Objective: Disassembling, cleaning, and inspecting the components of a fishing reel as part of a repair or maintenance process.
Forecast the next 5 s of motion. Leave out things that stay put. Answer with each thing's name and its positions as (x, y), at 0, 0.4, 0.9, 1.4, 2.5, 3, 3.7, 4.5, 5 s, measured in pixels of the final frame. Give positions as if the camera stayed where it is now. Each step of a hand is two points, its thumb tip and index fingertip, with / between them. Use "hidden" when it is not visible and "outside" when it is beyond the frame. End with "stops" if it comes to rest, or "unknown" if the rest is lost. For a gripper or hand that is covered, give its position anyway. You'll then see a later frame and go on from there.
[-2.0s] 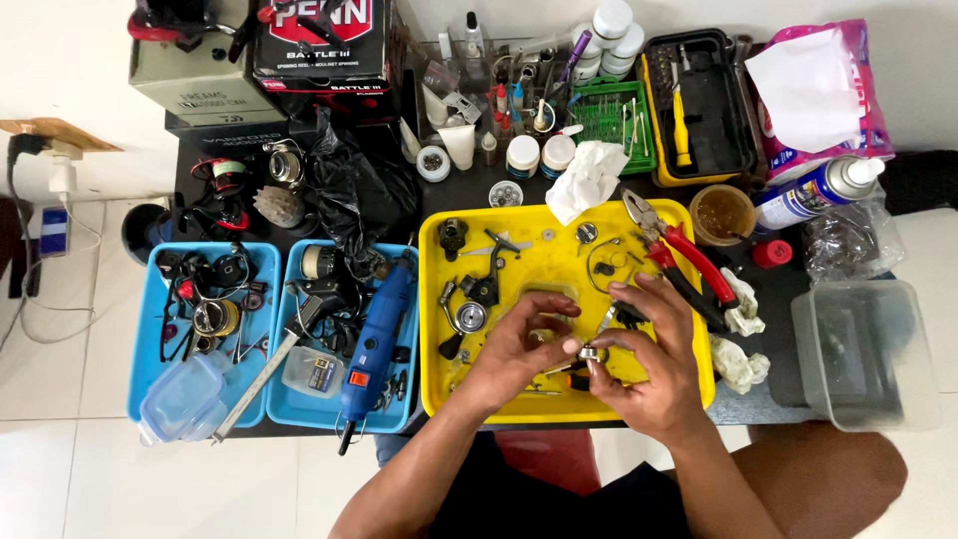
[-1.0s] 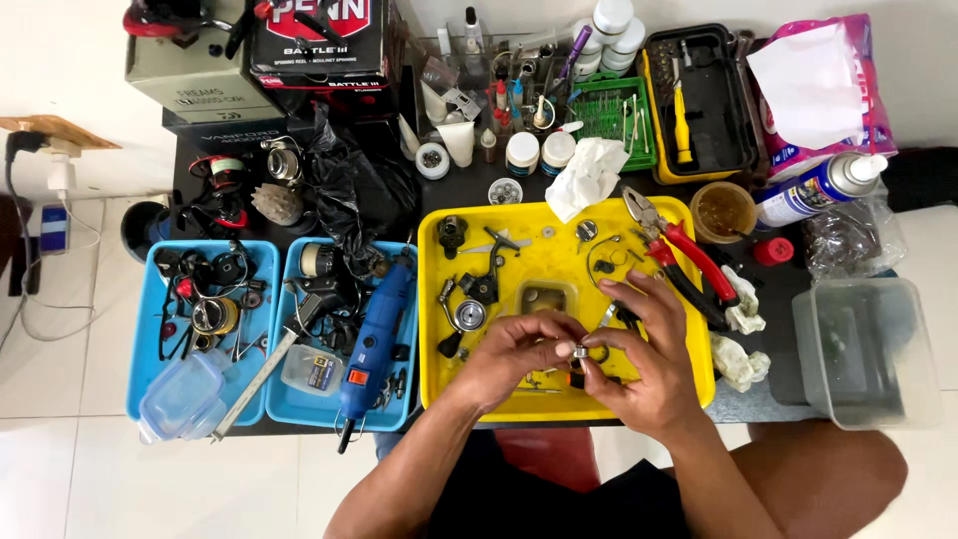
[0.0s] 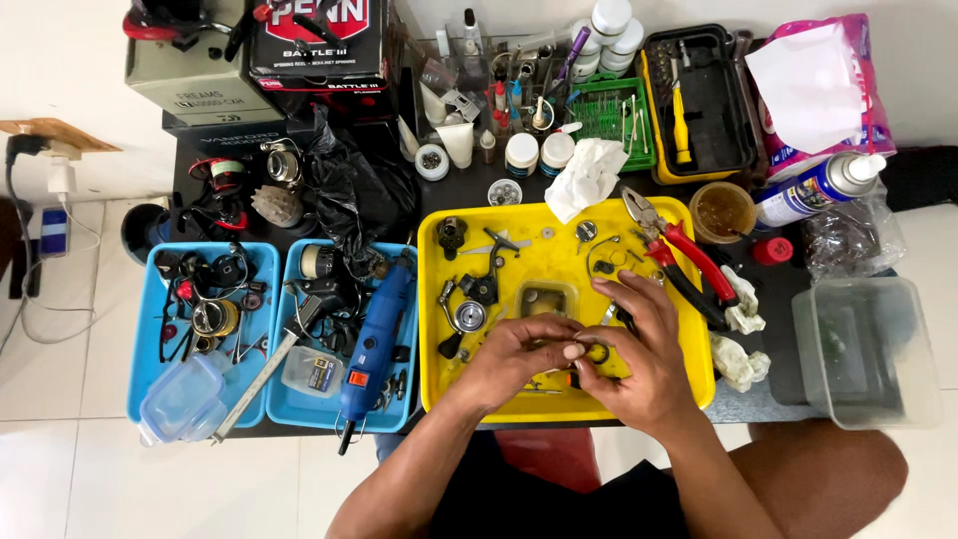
small silver roller bearing: (578, 350) (578, 350) (580, 349) (575, 348) (580, 349) (580, 345) (579, 340) (577, 335) (571, 331)
left hand: (583, 355)/(583, 346) (574, 353)/(580, 345) (576, 348)/(563, 305) (571, 344)/(563, 305) (587, 358)/(577, 316) (576, 347)/(561, 305) (585, 353)/(575, 339) (572, 336)/(584, 340) (570, 317)/(570, 337)
right hand: (578, 353)/(582, 339) (577, 355)/(580, 344) (574, 348)/(584, 342) (571, 347)/(580, 340) (575, 347)/(578, 343) (577, 347)/(584, 341) (574, 345)/(580, 340) (577, 341)/(578, 331) (579, 341)/(573, 312)

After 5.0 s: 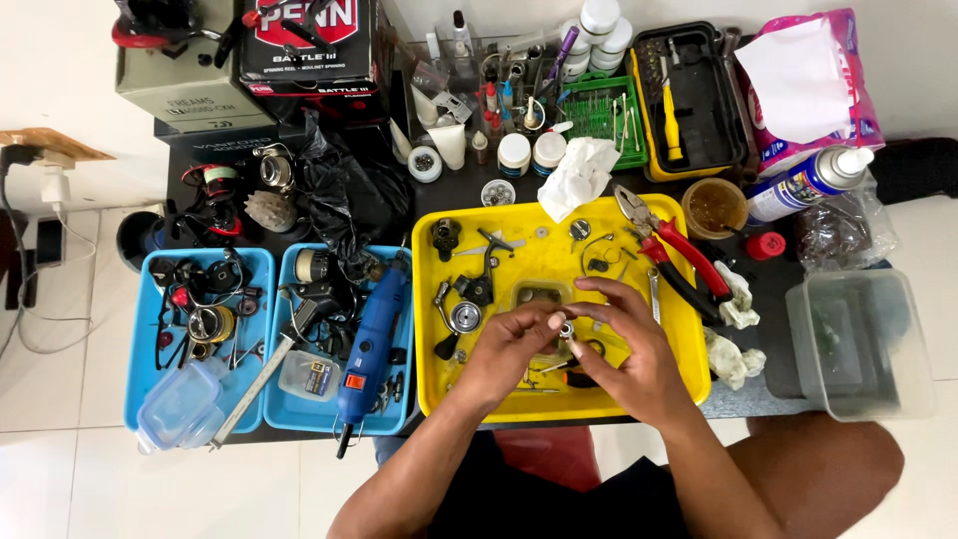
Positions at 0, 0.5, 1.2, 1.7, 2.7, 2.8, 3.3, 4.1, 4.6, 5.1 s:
small silver roller bearing: (566, 329) (563, 332) (530, 336) stops
crumpled stained tissue: (732, 359) (732, 359) (732, 359) (732, 359) (732, 359) (730, 358) (723, 354) (544, 350) (540, 356) (570, 356)
left hand: (564, 315)/(564, 335) (538, 295)/(579, 311) (491, 318)/(507, 321) (507, 376)/(505, 361) (450, 299)/(506, 268) (429, 298)/(504, 264) (454, 317)/(525, 286) (535, 346)/(570, 324) (548, 355)/(575, 310) (554, 361)/(592, 321)
right hand: (573, 339)/(566, 310) (563, 340)/(565, 320) (570, 339)/(570, 312) (573, 322)/(576, 302) (643, 293)/(641, 276) (687, 284)/(691, 264) (718, 374)/(744, 368) (586, 363)/(604, 347) (585, 371)/(595, 344) (586, 370)/(593, 347)

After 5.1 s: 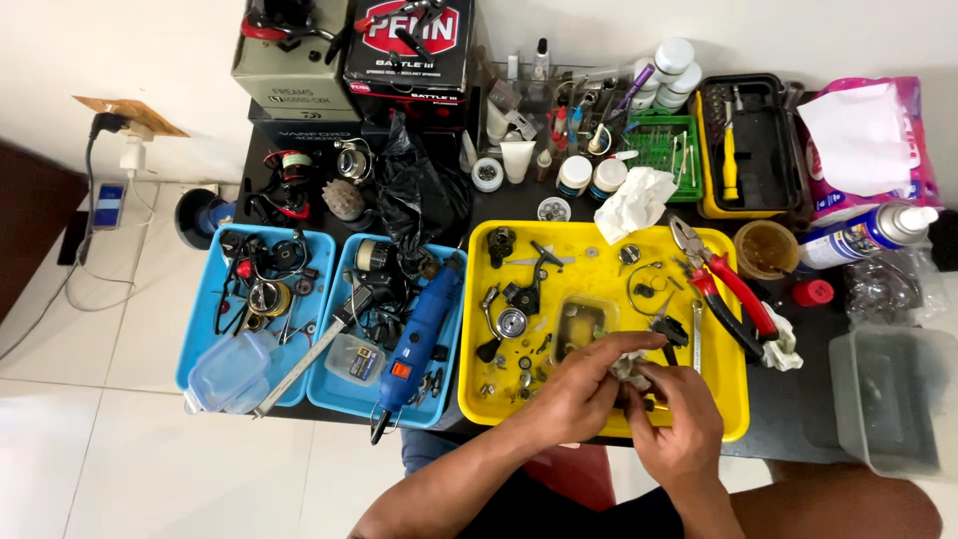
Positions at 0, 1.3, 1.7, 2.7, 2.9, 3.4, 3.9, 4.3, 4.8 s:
crumpled stained tissue: (630, 368) (608, 369) (600, 371) (708, 352) (703, 353) (699, 355) (710, 346) stops
left hand: (612, 373)/(657, 338) (582, 363)/(625, 363) (581, 372)/(609, 366) (503, 325)/(516, 316) (493, 307)/(500, 295) (500, 305)/(506, 295) (524, 310)/(529, 299) (585, 384)/(592, 293) (590, 381)/(595, 295)
right hand: (635, 388)/(644, 366) (635, 392)/(654, 356) (633, 389)/(647, 360) (713, 362)/(721, 342) (723, 359)/(729, 348) (683, 352)/(687, 334) (642, 364)/(652, 356) (645, 362)/(653, 351) (650, 355)/(653, 344)

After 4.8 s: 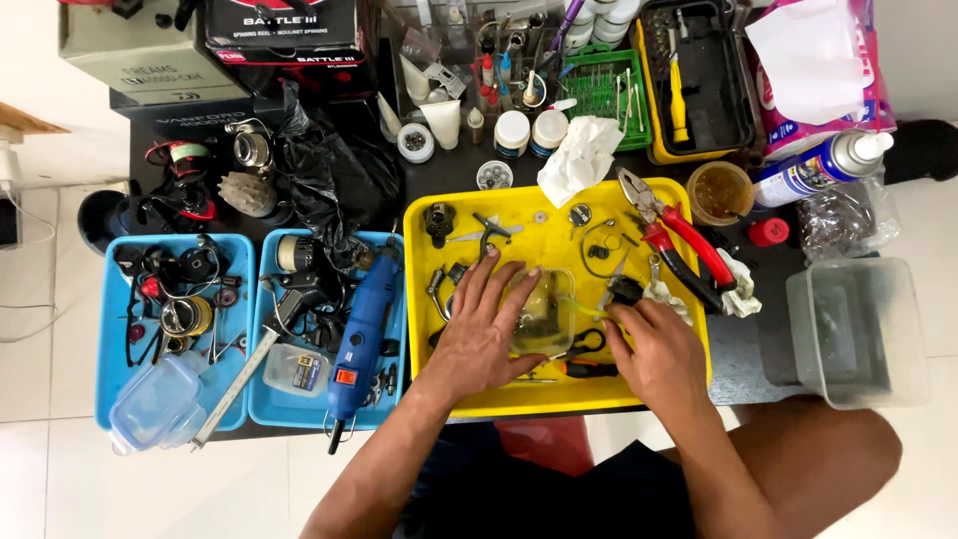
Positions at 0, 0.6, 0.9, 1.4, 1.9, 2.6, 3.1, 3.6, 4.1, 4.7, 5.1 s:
left hand: (546, 359)/(540, 270) (549, 366)/(534, 268) (548, 357)/(530, 266) (547, 331)/(544, 318) (554, 328)/(553, 326) (558, 319)/(553, 313) (555, 323)/(553, 316) (558, 322)/(553, 315) (555, 336)/(550, 332) (541, 326)/(546, 325) (559, 335)/(559, 336)
right hand: (606, 322)/(609, 310) (600, 326)/(606, 309) (602, 327)/(608, 308) (600, 326)/(603, 310) (578, 354)/(584, 344) (572, 351)/(584, 350) (576, 348)/(586, 343) (576, 347)/(585, 342) (565, 345)/(568, 330) (572, 332)/(569, 326) (573, 339)/(570, 327)

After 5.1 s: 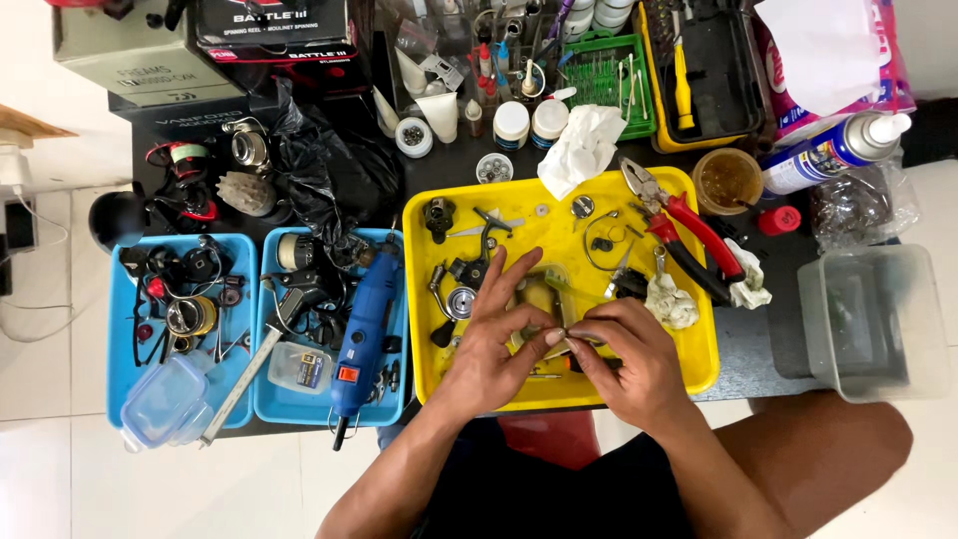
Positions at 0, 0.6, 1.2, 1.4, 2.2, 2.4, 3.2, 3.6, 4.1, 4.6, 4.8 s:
yellow-green toothbrush: hidden hidden hidden (597, 299) hidden hidden (642, 322) (644, 323) hidden hidden hidden
left hand: (558, 333)/(558, 334) (547, 318)/(543, 322) (509, 281)/(506, 272) (512, 285)/(509, 264) (510, 291)/(514, 266) (510, 293)/(512, 266) (509, 296)/(512, 263) (509, 296)/(509, 261) (532, 306)/(527, 305) (531, 311)/(527, 313) (527, 304)/(519, 309)
right hand: (573, 337)/(569, 325) (566, 325)/(563, 317) (578, 251)/(584, 246) (577, 292)/(579, 281) (553, 334)/(549, 325) (550, 333)/(543, 323) (537, 296)/(538, 303) (536, 290)/(548, 302) (548, 303)/(553, 302) (541, 306)/(546, 321) (547, 295)/(551, 296)

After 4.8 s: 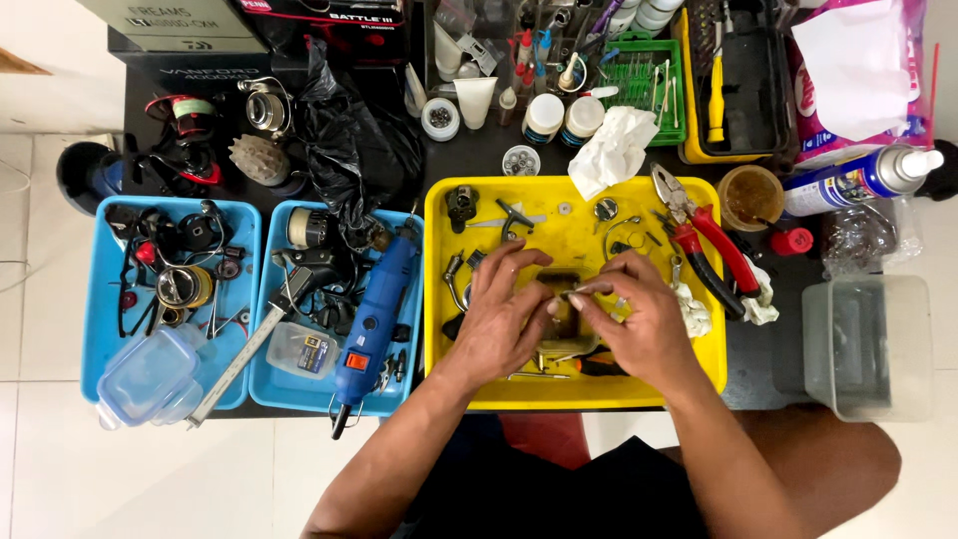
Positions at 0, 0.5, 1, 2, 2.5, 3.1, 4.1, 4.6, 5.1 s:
yellow-green toothbrush: hidden hidden (613, 314) (617, 329) (615, 332) (618, 329) (678, 332) (639, 335) (601, 339)
small grey washer: (572, 293) (568, 225) stops
left hand: (558, 303)/(547, 308) (538, 282)/(523, 279) (537, 289)/(534, 273) stops
right hand: (576, 296)/(580, 297) (592, 247)/(603, 245) (597, 313)/(611, 293) (614, 330)/(618, 319) (611, 336)/(614, 322) (605, 302)/(605, 290) (577, 291)/(581, 300) (575, 291)/(582, 294) (598, 273)/(606, 266)

